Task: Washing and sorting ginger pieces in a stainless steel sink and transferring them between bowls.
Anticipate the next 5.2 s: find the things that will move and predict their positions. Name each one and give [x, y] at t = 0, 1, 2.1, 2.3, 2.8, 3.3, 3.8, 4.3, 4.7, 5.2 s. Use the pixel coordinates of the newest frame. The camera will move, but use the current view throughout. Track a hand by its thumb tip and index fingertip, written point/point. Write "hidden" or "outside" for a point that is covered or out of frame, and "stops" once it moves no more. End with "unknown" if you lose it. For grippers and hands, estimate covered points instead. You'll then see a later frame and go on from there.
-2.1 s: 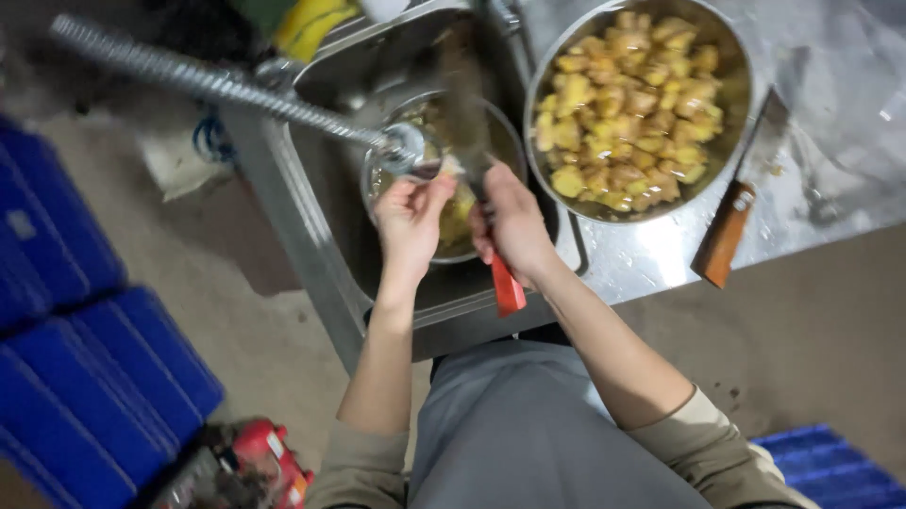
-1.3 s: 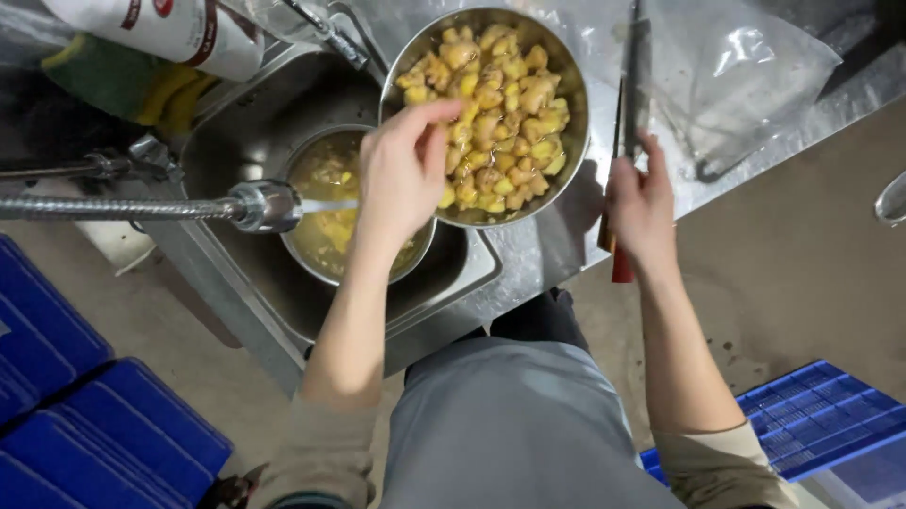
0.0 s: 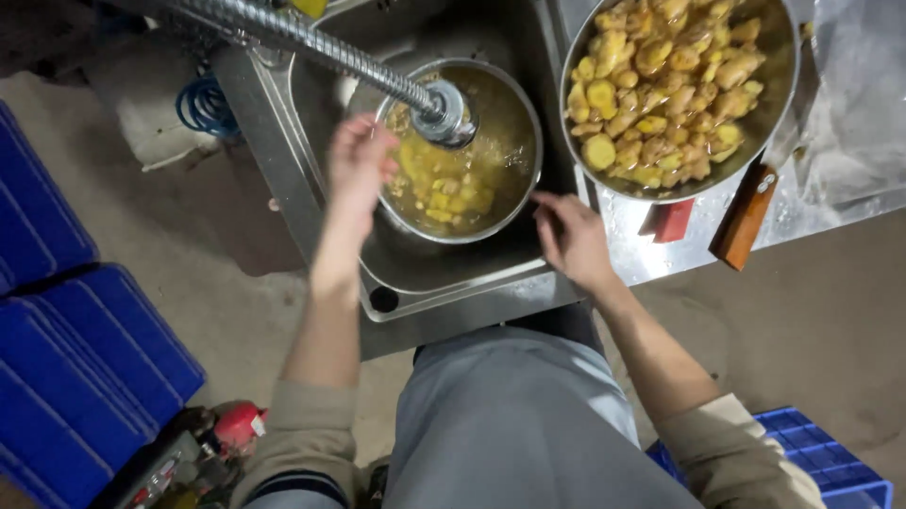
large peeled ginger chunk: hidden [448, 182] [465, 177] [457, 181] [451, 172] [479, 174] [670, 114] [667, 121] stops
left hand: [383, 131]/[374, 121] [442, 170]/[447, 168] [471, 186]/[476, 178] [470, 184]/[468, 162] [456, 177]/[446, 156] [468, 179]/[460, 157] [476, 195]/[462, 146] [437, 176]/[432, 171] [408, 160]/[390, 153] [418, 113]/[420, 94]
right hand: [542, 217]/[533, 198] [529, 222]/[526, 206] [535, 226]/[530, 208] [533, 216]/[528, 200] [479, 172]/[483, 171] [470, 159]/[470, 153] [649, 125]/[693, 93] [528, 178]/[530, 166] [535, 125]/[526, 114] [512, 108]/[478, 78]

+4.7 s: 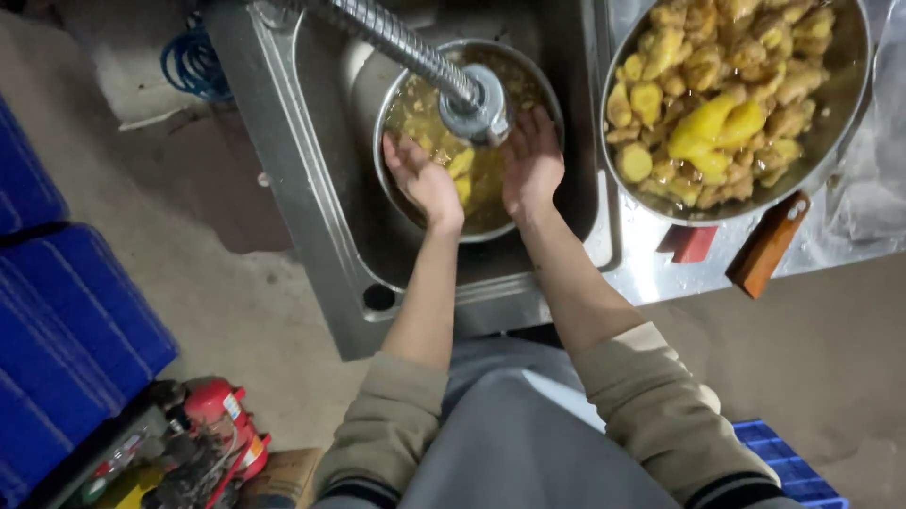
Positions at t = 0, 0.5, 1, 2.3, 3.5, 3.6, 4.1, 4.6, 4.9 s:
left hand: [411, 141]/[391, 131] [425, 90]/[429, 68] [434, 105]/[433, 76] [364, 52]/[355, 33] [449, 100]/[461, 112] [445, 101]/[461, 102] [447, 105]/[437, 88] [439, 98]/[456, 114] [432, 120]/[443, 103]
right hand: [551, 115]/[542, 103] [531, 94]/[496, 56] [487, 76]/[463, 78] [522, 59]/[524, 43] [487, 135]/[490, 140] [496, 130]/[495, 136] [488, 105]/[497, 97] [481, 135]/[465, 132] [496, 136]/[492, 106]

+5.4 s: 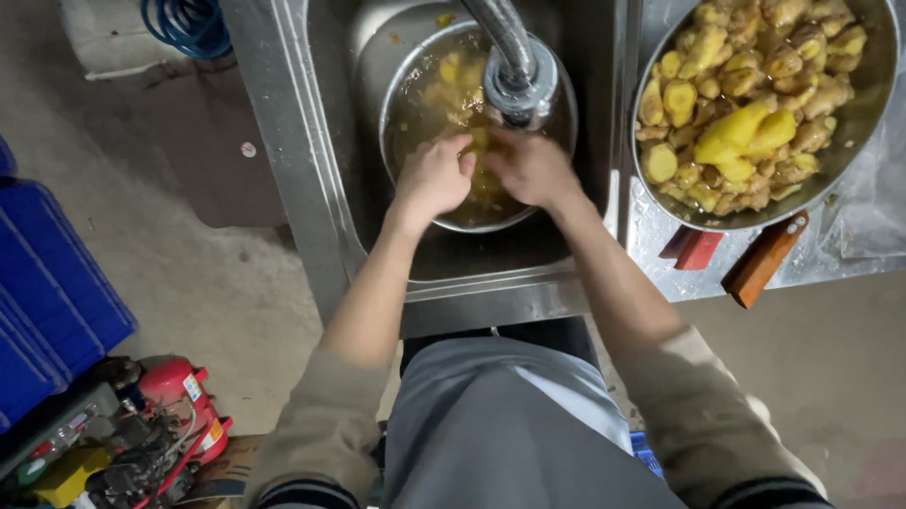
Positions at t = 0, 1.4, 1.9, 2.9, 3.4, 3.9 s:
left hand: [472, 155]/[471, 136] [479, 137]/[466, 104] [411, 136]/[408, 123] [435, 98]/[461, 90] [476, 43]/[478, 27] [382, 14]/outside
right hand: [481, 156]/[495, 136] [501, 137]/[511, 143] [558, 99]/[549, 90] [526, 117]/[507, 108] [538, 72]/[523, 75] [493, 12]/[491, 35]

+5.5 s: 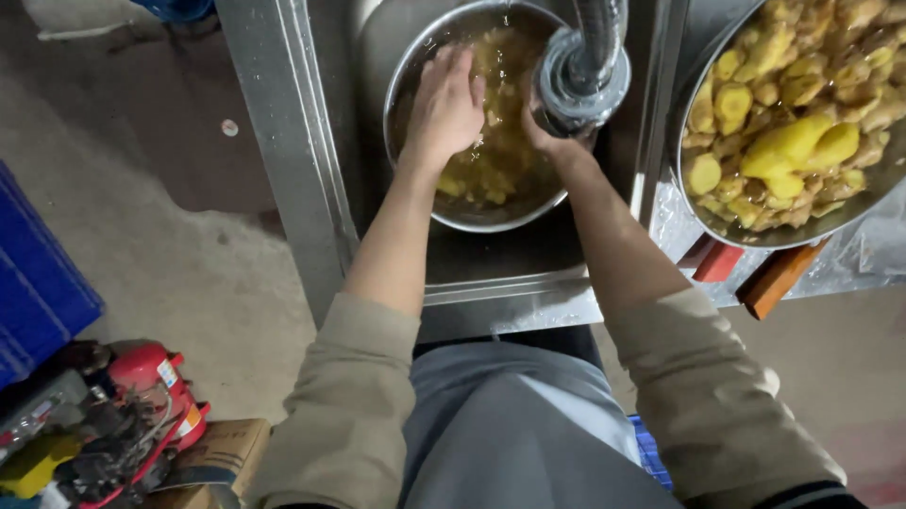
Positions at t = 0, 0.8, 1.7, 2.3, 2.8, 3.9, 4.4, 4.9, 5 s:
handful of ginger pieces: hidden [473, 133] [482, 154] [880, 113] [845, 63] stops
handful of ginger pieces: hidden hidden hidden hidden hidden [469, 116] [500, 144] [547, 187] [633, 201]
small clump of ginger: hidden hidden hidden hidden hidden hidden hidden [713, 178] [895, 203]
left hand: [472, 83]/[472, 57] [465, 70]/[454, 83] [482, 88]/[483, 103] [902, 151]/outside [519, 156]/[515, 125] [490, 131]/[481, 116] [483, 148]/[483, 119] [548, 133]/[573, 146] [646, 137]/[672, 154]
right hand: [587, 114]/[539, 87] [509, 109]/[511, 106] [494, 136]/[499, 125] outside [598, 214]/[590, 185] [485, 137]/[502, 137] [511, 135]/[524, 125] [758, 197]/[749, 137] outside

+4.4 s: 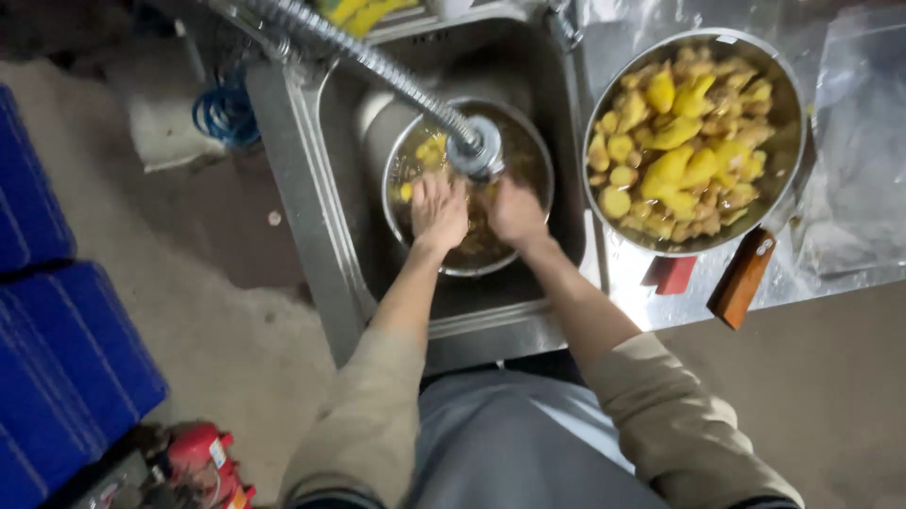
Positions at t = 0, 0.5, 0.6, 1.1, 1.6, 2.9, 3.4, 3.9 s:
handful of ginger pieces: [468, 197] [494, 222] [551, 223] [670, 139] [670, 139] [670, 139] hidden hidden
small clump of ginger: hidden [591, 197] [701, 195] [719, 157] [719, 157] [719, 157] hidden hidden
handful of ginger pieces: hidden hidden hidden hidden hidden [448, 200] [514, 236] [715, 121]
handful of ginger pieces: hidden hidden hidden hidden hidden [513, 181] [596, 213] [777, 131]
left hand: [461, 203]/[458, 181] [479, 182]/[501, 189] [534, 174]/[560, 184] [560, 194]/[576, 169] [460, 202]/[456, 172] [424, 177]/[433, 165] [492, 218]/[499, 185] [707, 68]/[736, 62]
right hand: [483, 191]/[496, 182] [608, 203]/[600, 165] [697, 203]/[711, 157] [741, 205]/[759, 164] [459, 190]/[473, 182] [526, 152]/[514, 154] [656, 195]/[623, 163] [901, 149]/[852, 98]

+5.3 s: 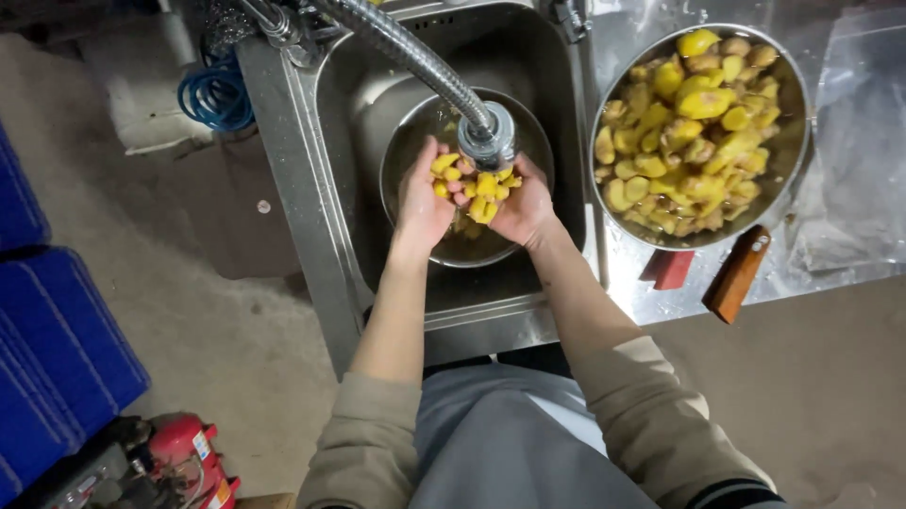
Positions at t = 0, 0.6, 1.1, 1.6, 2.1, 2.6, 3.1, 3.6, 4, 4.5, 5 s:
double handful of ginger pieces: [476, 187] [515, 201] [555, 215] [718, 123] [693, 114] stops
left hand: [437, 133]/[447, 150] [456, 185]/[455, 174] [538, 179]/[542, 192] [703, 140]/[708, 84] [697, 172]/[704, 134] [678, 146]/[669, 141] [582, 196]/[586, 199] [636, 159]/[647, 121] [667, 132]/[665, 132] [427, 200]/[440, 177] [472, 169]/[462, 168]
right hand: [504, 139]/[470, 154] [470, 187]/[479, 182] [610, 161]/[577, 169] [807, 139]/[804, 100] [856, 133]/[827, 106] [736, 173]/[745, 169] [779, 154]/[787, 147] [676, 115]/[681, 113] [705, 125]/[712, 115] [608, 202]/[587, 197] [473, 172]/[484, 160]

